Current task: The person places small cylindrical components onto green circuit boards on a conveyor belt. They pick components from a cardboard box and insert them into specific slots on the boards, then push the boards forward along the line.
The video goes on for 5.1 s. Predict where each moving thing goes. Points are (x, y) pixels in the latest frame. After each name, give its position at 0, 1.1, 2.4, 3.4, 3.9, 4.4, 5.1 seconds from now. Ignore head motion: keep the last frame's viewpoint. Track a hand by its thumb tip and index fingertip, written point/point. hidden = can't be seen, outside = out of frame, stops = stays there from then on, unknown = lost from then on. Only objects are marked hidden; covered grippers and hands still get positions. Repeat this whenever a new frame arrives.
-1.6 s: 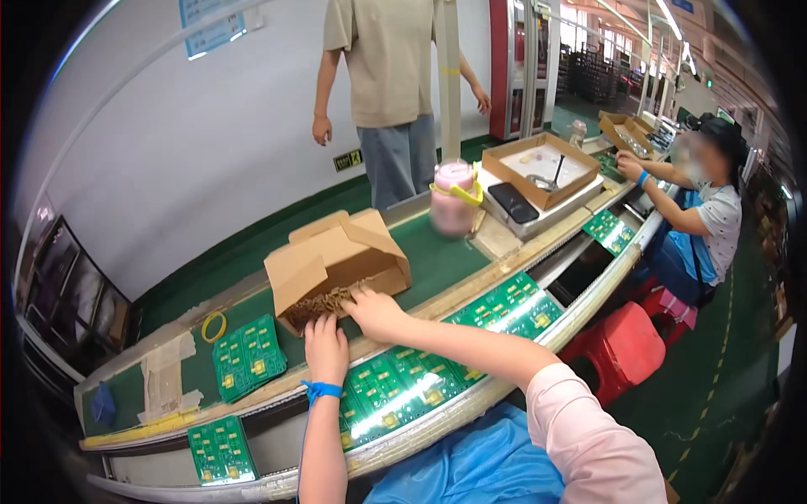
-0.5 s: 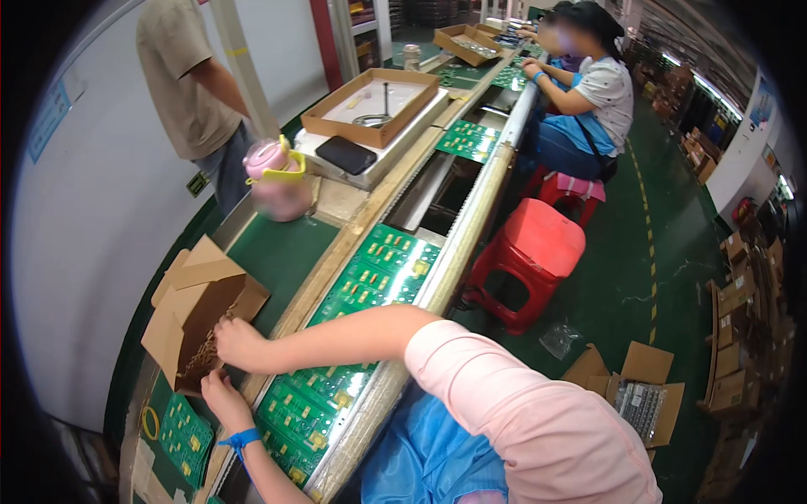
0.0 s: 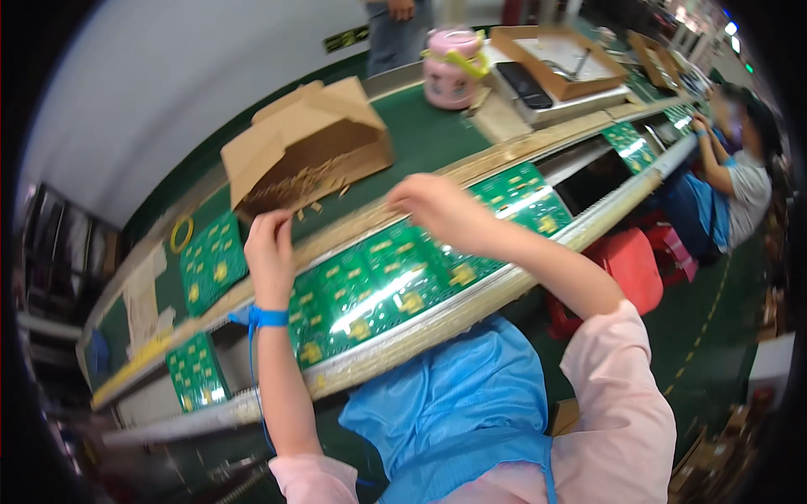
green circuit board panel: (419, 266) (419, 266) (419, 266) (419, 266) (419, 266) (419, 266) (446, 250)
green circuit board panel: (323, 311) (323, 311) (323, 311) (323, 311) (323, 311) (323, 311) (353, 295)
small tan cylindrical component: (390, 205) (394, 247) (396, 252) (421, 241) stops
small tan cylindrical component: (289, 217) (372, 242) (373, 245) (386, 248) (388, 248) (398, 240) (412, 230)
left hand: (284, 223)/(285, 217) (376, 254)/(376, 244) (379, 261)/(379, 251) (386, 264)/(385, 259) (385, 264)/(388, 257) (387, 276)/(389, 253) (341, 327)/(332, 283)
right hand: (400, 209)/(387, 205) (417, 250)/(409, 248) (420, 258)/(417, 256) (428, 212)/(422, 206) (431, 210)/(427, 204) (429, 205)/(425, 202) (424, 202)/(418, 200)

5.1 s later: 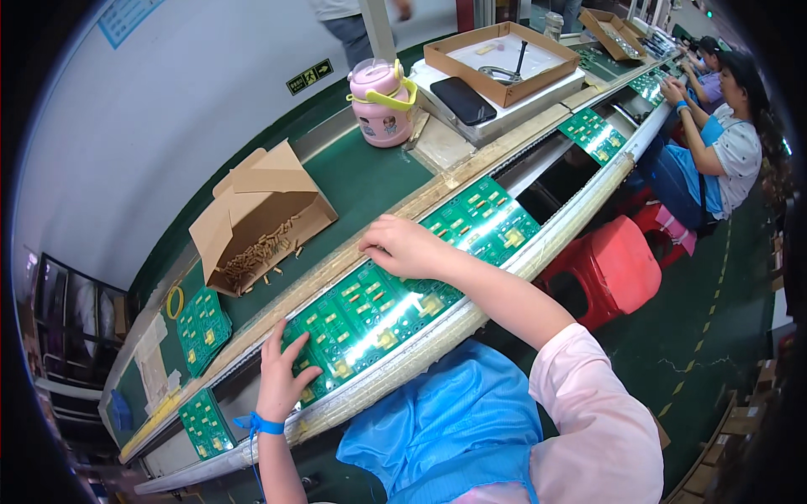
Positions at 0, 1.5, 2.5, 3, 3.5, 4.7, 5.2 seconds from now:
green circuit board panel: (398, 295) (430, 265) stops
green circuit board panel: (318, 349) (327, 343) (327, 343) (327, 343) (327, 343) (330, 341) (354, 326)
small tan cylindrical component: hidden (338, 261) (368, 308) (372, 312) (369, 313) (394, 289) (394, 289)
small tan cylindrical component: hidden (273, 273) (336, 307) (340, 308) (347, 308) (372, 291) (372, 291)
left hand: (319, 375)/(304, 337) (272, 287)/(273, 276) (328, 316)/(326, 307) (330, 317)/(330, 307) (333, 321)/(336, 309) (327, 360)/(310, 297) (274, 298)/(256, 279)
right hand: (370, 252)/(366, 250) (338, 265)/(334, 265) (366, 306)/(362, 305) (366, 308)/(364, 308) (361, 306)/(349, 303) (351, 285)/(339, 277) (312, 248)/(298, 244)

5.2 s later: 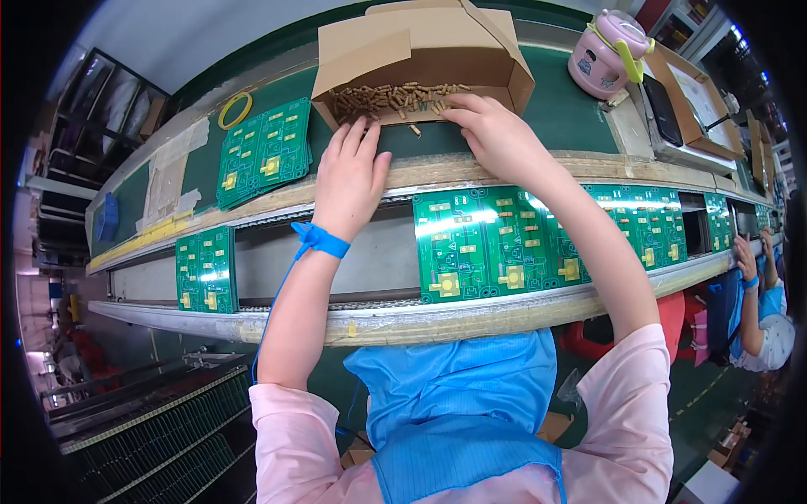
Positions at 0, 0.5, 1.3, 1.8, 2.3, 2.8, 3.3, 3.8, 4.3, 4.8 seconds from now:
small tan cylindrical component: hidden (460, 128) (463, 220) (460, 226) (460, 232) stops
small tan cylindrical component: hidden (380, 158) (446, 190) (443, 207) (444, 209) (442, 208) (440, 216) stops
left hand: (387, 158)/(377, 125) (370, 163)/(378, 154) (425, 205)/(443, 191) (429, 217)/(440, 206) (434, 220)/(441, 208) (431, 216)/(441, 203) (429, 223)/(437, 211) (428, 222)/(436, 211) (434, 226)/(439, 218) (433, 227)/(435, 217)
right hand: (469, 132)/(453, 117) (481, 139)/(467, 129) (483, 221)/(471, 217) (475, 230)/(466, 225) (473, 232)/(466, 228) (472, 235)/(467, 233) (472, 235)/(467, 233) (473, 235)/(467, 233) (471, 234)/(466, 233) (475, 239)/(471, 229)

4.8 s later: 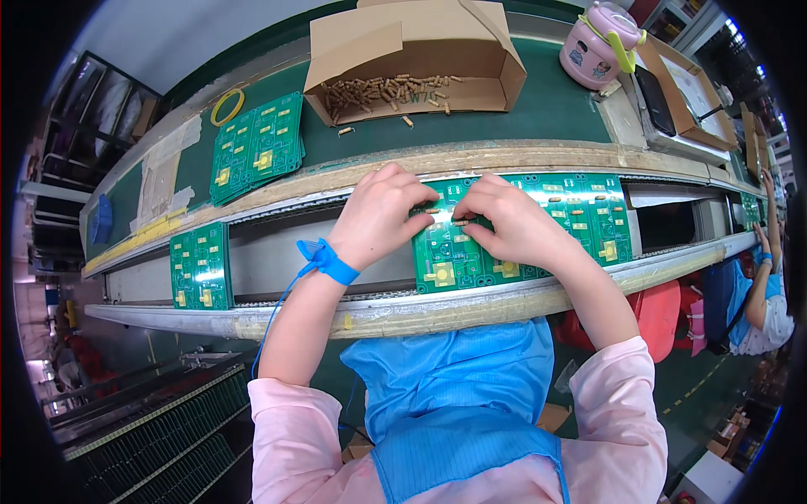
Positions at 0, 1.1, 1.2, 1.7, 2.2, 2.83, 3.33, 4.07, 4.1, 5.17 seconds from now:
green circuit board panel: (584, 223) (695, 223) (707, 222) (730, 216) stops
green circuit board panel: (477, 233) (637, 211) (660, 211) (710, 209) stops
green circuit board panel: (202, 266) (202, 266) (202, 266) (202, 266) (202, 266) (201, 264) (190, 271) (200, 265) (204, 262) (284, 247)
left hand: (426, 217)/(428, 207) (409, 193)/(411, 177) (413, 200)/(416, 182) (420, 207)/(425, 191) (439, 237)/(447, 220) (251, 253)/(227, 230) (237, 251)/(204, 219) (243, 244)/(230, 208) (246, 242)/(231, 206) (325, 222)/(307, 186)
right hand: (469, 229)/(465, 218) (568, 255)/(586, 241) (602, 244)/(620, 234) (675, 211)/(684, 217) (546, 267)/(556, 273) (528, 270)/(539, 279) (534, 270)/(543, 276) (528, 270)/(538, 275) (529, 270)/(538, 276) (528, 268)/(536, 268)

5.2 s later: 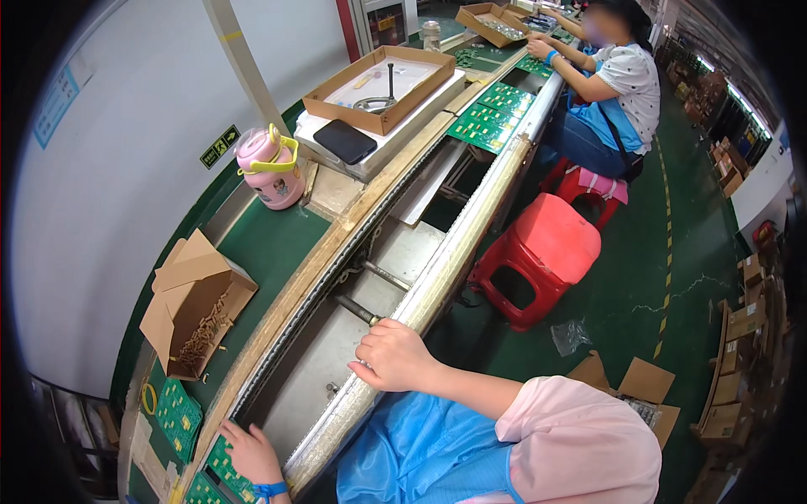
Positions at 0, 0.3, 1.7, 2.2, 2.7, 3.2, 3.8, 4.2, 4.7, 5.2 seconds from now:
green circuit board panel: (237, 464) (298, 377) (379, 260) (376, 261) (375, 268) (378, 264) (378, 262) (379, 263) (379, 265) (375, 270)
green circuit board panel: (204, 494) (204, 494) (198, 490) (212, 495) (207, 500) (218, 483) (224, 476) (210, 494) (234, 461) (243, 451)
left hand: (250, 433)/(222, 420) (304, 427)/(283, 395) (227, 482)/(201, 466) (233, 472)/(208, 455) (224, 485)/(197, 460) (241, 467)/(216, 449) (247, 458)/(221, 440) (226, 472)/(196, 455) (264, 432)/(233, 416) (273, 419)/(244, 401)
right hand: (355, 366)/(367, 358) (349, 368)/(334, 323) (384, 260)/(407, 233) (391, 257)/(409, 226) (396, 250)/(408, 222) (398, 247)/(408, 218) (400, 246)/(409, 216) (400, 246)/(409, 216) (399, 248)/(408, 218) (393, 252)/(404, 220)

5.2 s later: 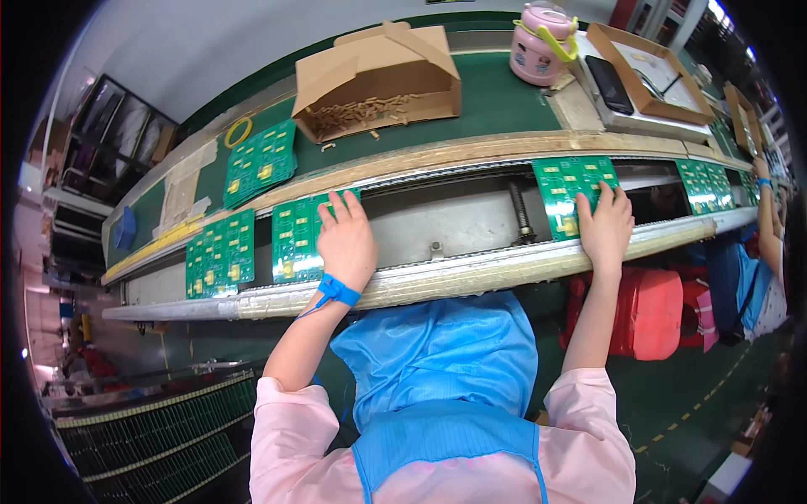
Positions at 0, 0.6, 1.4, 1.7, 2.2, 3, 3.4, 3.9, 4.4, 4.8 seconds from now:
green circuit board panel: (576, 197) (579, 197) (581, 195) (581, 194) (563, 196) (526, 203) (545, 199) stops
green circuit board panel: (315, 236) (335, 240) (334, 231) (343, 232) (368, 227) (428, 218) (449, 213) stops
green circuit board panel: (228, 249) (228, 249) (228, 249) (228, 249) (228, 249) (236, 253) (268, 247) (286, 246) (330, 234) (348, 233)
left hand: (355, 229)/(343, 193) (376, 233)/(365, 202) (376, 223)/(362, 186) (391, 223)/(375, 189) (449, 216)/(417, 178) (262, 262)/(244, 224) (304, 261)/(276, 222) (323, 258)/(298, 216) (376, 238)/(344, 209) (244, 243)/(226, 225)

